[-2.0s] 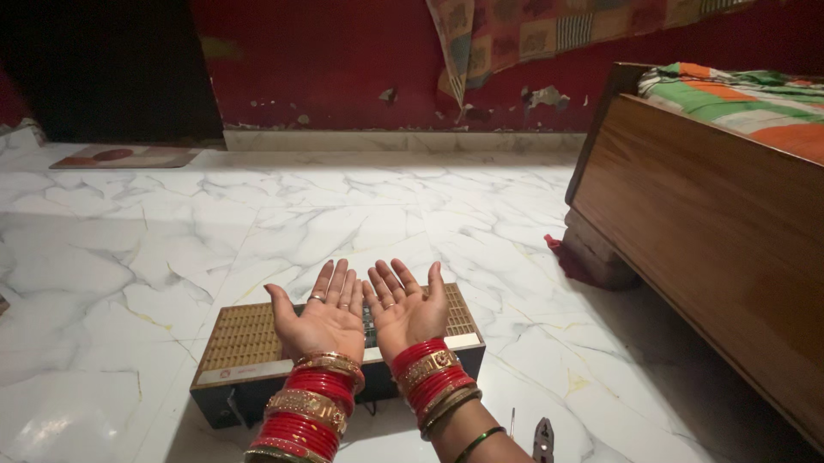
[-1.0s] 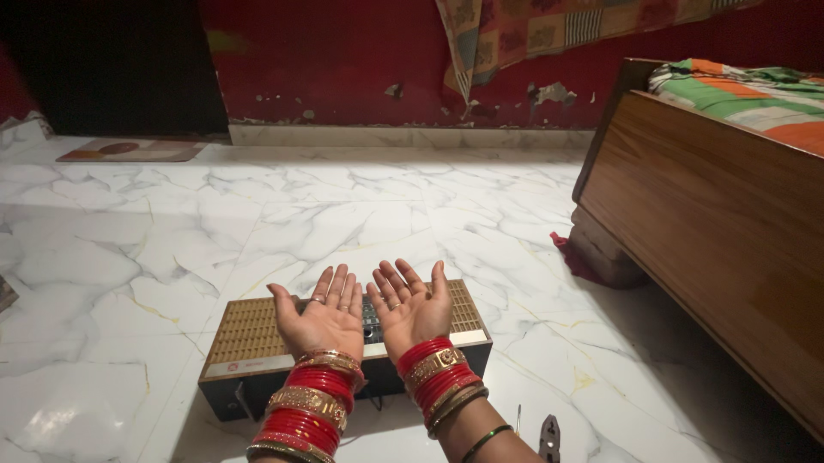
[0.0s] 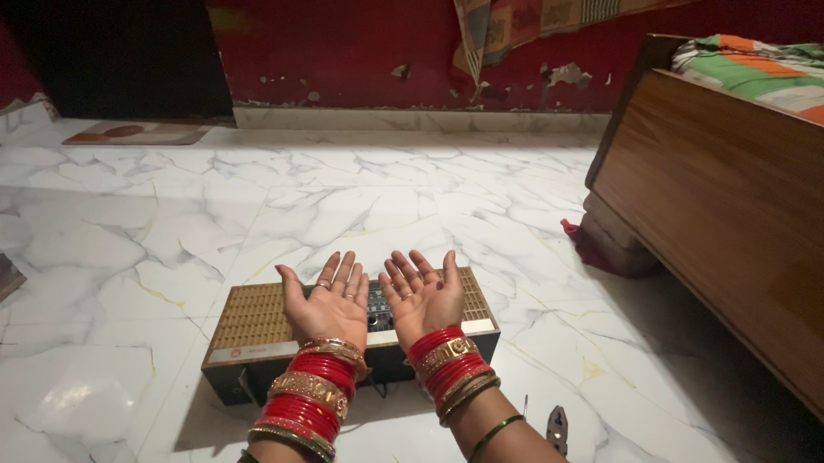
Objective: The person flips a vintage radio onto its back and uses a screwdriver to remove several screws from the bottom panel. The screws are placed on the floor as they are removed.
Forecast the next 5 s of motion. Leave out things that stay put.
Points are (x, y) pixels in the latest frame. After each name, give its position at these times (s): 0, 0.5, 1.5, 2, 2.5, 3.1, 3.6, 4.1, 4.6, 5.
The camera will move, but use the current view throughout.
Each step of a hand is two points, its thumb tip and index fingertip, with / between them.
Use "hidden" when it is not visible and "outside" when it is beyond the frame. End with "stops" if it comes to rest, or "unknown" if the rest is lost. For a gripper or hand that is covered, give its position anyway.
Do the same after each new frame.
vintage radio: (368, 334) (368, 334) (368, 334) (368, 334) (354, 324) (359, 330) (361, 333) (361, 334) (366, 325) (378, 332)
black power cord with plug: (382, 390) (382, 390) (382, 390) (382, 390) (382, 390) (382, 390) (366, 320) (376, 323) (339, 275) (339, 275)
left hand: (276, 268)/(340, 255) (272, 261)/(330, 254) (341, 361)/(319, 313) (320, 373)/(319, 317) (307, 359)/(311, 331) (308, 366)/(310, 348) (353, 380)/(334, 357) (321, 375)/(318, 359) (335, 360)/(320, 325) (265, 336)/(233, 362)
right hand: (454, 257)/(412, 254) (439, 242)/(401, 243) (364, 355)/(385, 303) (379, 364)/(382, 322) (385, 349)/(383, 319) (400, 348)/(399, 328) (401, 350)/(406, 327) (409, 351)/(411, 359) (353, 357)/(357, 321) (345, 384)/(336, 318)

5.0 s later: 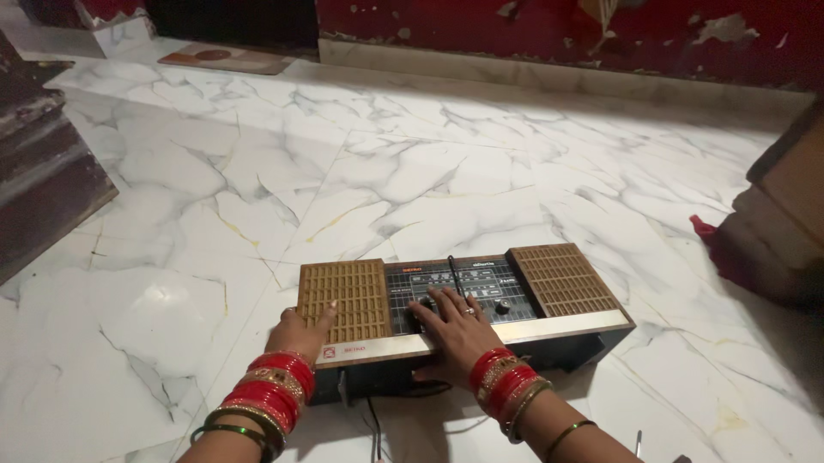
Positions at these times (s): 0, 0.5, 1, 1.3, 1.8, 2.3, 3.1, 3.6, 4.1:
vintage radio: (457, 322) (460, 320) (452, 319) (454, 325) (466, 316) (474, 289) (478, 291) (470, 307) (467, 305)
black power cord with plug: (457, 279) (457, 279) (457, 279) (457, 279) (457, 279) (457, 279) (457, 279) (493, 249) (480, 187)
left hand: (333, 307)/(297, 326) (342, 310)/(294, 294) (379, 410)/(360, 310) (338, 360)/(272, 322) (299, 297)/(330, 325) (360, 260)/(360, 280) (381, 244)/(339, 280) (363, 276)/(344, 295) (357, 281)/(342, 301)
right hand: (418, 382)/(413, 303) (415, 374)/(404, 327) (426, 360)/(411, 333) (443, 367)/(421, 309) (445, 362)/(429, 295) (469, 343)/(471, 284) (485, 356)/(485, 352) (492, 246)/(508, 244) (484, 199)/(482, 204)

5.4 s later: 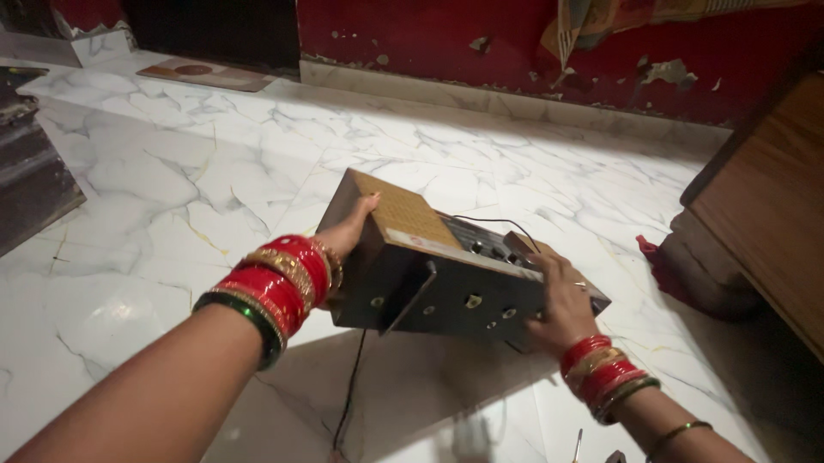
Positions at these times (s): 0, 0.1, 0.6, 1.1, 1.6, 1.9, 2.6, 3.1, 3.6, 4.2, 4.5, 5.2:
vintage radio: (451, 270) (451, 266) (451, 272) (453, 282) (452, 285) (447, 307) (429, 309) (431, 289) (442, 285) (446, 308) (446, 309) (449, 320)
black power cord with plug: (518, 229) (523, 235) (529, 260) (569, 305) (419, 367) (426, 384) (444, 367) stops
left hand: (373, 199)/(347, 238) (386, 191)/(358, 233) (389, 197)/(361, 238) (376, 208)/(362, 240) (346, 226)/(336, 244) (319, 258)/(326, 261) (281, 283)/(311, 293) (266, 273)/(287, 331) (312, 291)/(285, 292) (312, 301)/(288, 314) (321, 325)/(323, 279) (425, 418)/(391, 416)
right hand: (528, 317)/(534, 261) (516, 315)/(519, 273) (529, 281)/(531, 269) (465, 384)/(460, 372) (435, 387)/(424, 371) (447, 399)/(436, 382) (492, 326)/(471, 257) (481, 327)/(453, 240) (484, 319)/(449, 237) (492, 318)/(449, 250) (499, 336)/(485, 297) (516, 412)/(501, 367)

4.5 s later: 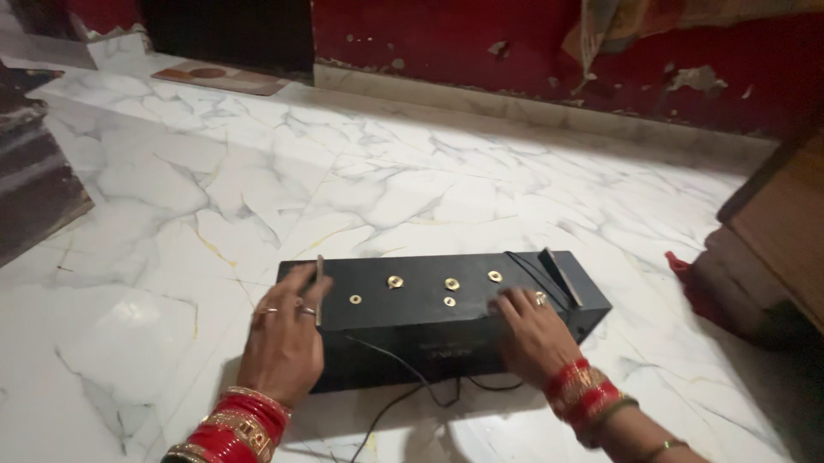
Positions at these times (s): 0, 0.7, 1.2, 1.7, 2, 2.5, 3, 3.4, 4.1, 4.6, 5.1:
black power cord with plug: (438, 390) (438, 390) (459, 410) (515, 312) (560, 224) (454, 181) (382, 221) (392, 242) (301, 247) (261, 288) (240, 306)
left hand: (316, 327)/(319, 279) (418, 429)/(384, 425) (403, 430)/(384, 427) (460, 366)/(466, 369) (489, 287)/(501, 298) (443, 207)/(462, 219) (354, 218)/(355, 222) (364, 234)/(325, 218) (297, 251)/(289, 258) (252, 301)/(253, 276) (304, 281)/(294, 260)
right hand: (503, 346)/(489, 304) (519, 426)/(505, 377) (503, 421)/(505, 415) (583, 300)/(568, 300) (623, 287)/(636, 258) (446, 385)/(428, 362) (481, 268)/(480, 258) (447, 239)/(454, 217) (449, 309)/(451, 271) (458, 318)/(459, 289) (472, 310)/(480, 273)

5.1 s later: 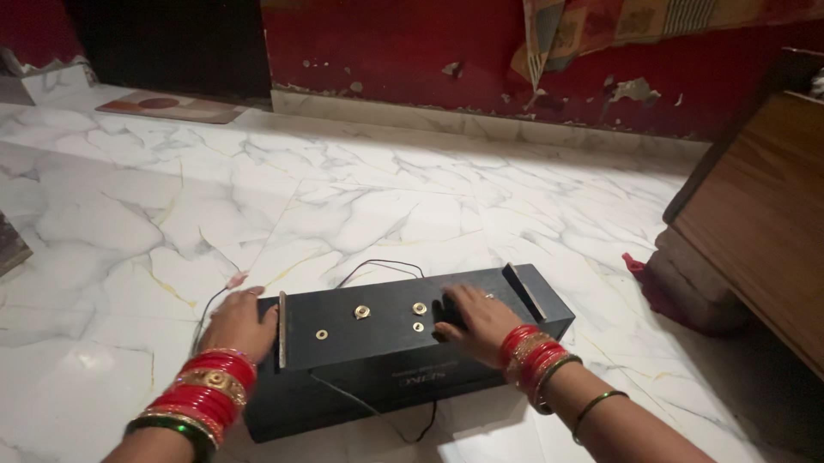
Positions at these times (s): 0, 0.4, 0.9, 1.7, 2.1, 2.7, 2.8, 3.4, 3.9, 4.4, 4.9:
vintage radio: (402, 347) (399, 340) (409, 353) (402, 373) stops
screwdriver with green handle: outside outside outside outside outside outside outside outside outside hidden (368, 360)
left hand: (267, 311)/(257, 290) (298, 301)/(264, 295) (299, 325)/(276, 302) (360, 329)/(332, 286) (432, 381)/(429, 318) (414, 379)/(383, 316) (415, 384)/(382, 317) (412, 384)/(376, 316) (437, 371)/(436, 334) (384, 358)/(378, 363) (362, 368)/(335, 302)
right hand: (437, 328)/(443, 290) (440, 295)/(459, 263) (442, 308)/(470, 284) (511, 353)/(526, 324) (560, 430)/(564, 418) outside outside (594, 388)/(596, 385) (512, 380)/(501, 364) (499, 378)/(493, 365) (469, 316)/(458, 313)

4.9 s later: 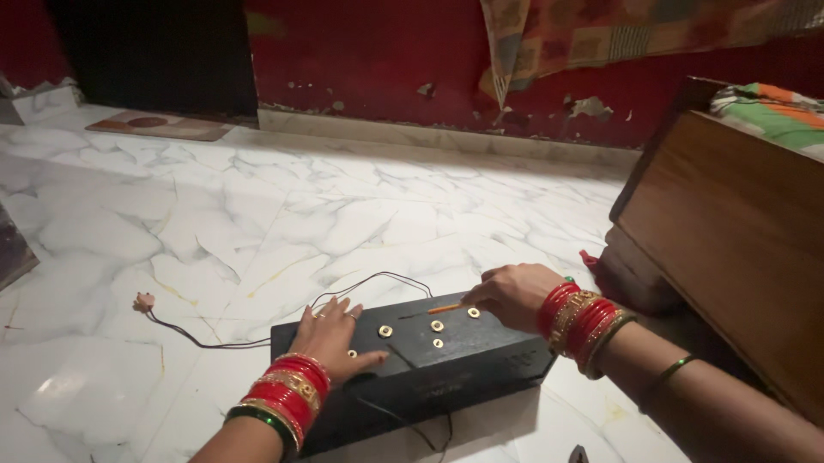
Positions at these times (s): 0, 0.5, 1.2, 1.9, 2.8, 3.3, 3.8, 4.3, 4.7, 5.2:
screwdriver with green handle: (463, 305) (426, 272) (386, 251) (407, 258) (469, 260) (487, 254) (485, 251) (474, 248) (457, 249) (461, 248)
left hand: (384, 357)/(355, 304) (401, 376)/(359, 309) (399, 388)/(360, 308) (403, 383)/(361, 309) (397, 385)/(361, 312) stops
right hand: (475, 306)/(464, 305) (463, 295)/(444, 300) (431, 267)/(439, 264) (447, 276)/(440, 280) (502, 283)/(499, 286) (510, 276)/(500, 281) (508, 271)/(498, 278) (501, 269)/(485, 273) (475, 259)/(478, 260) (476, 265)/(477, 268)

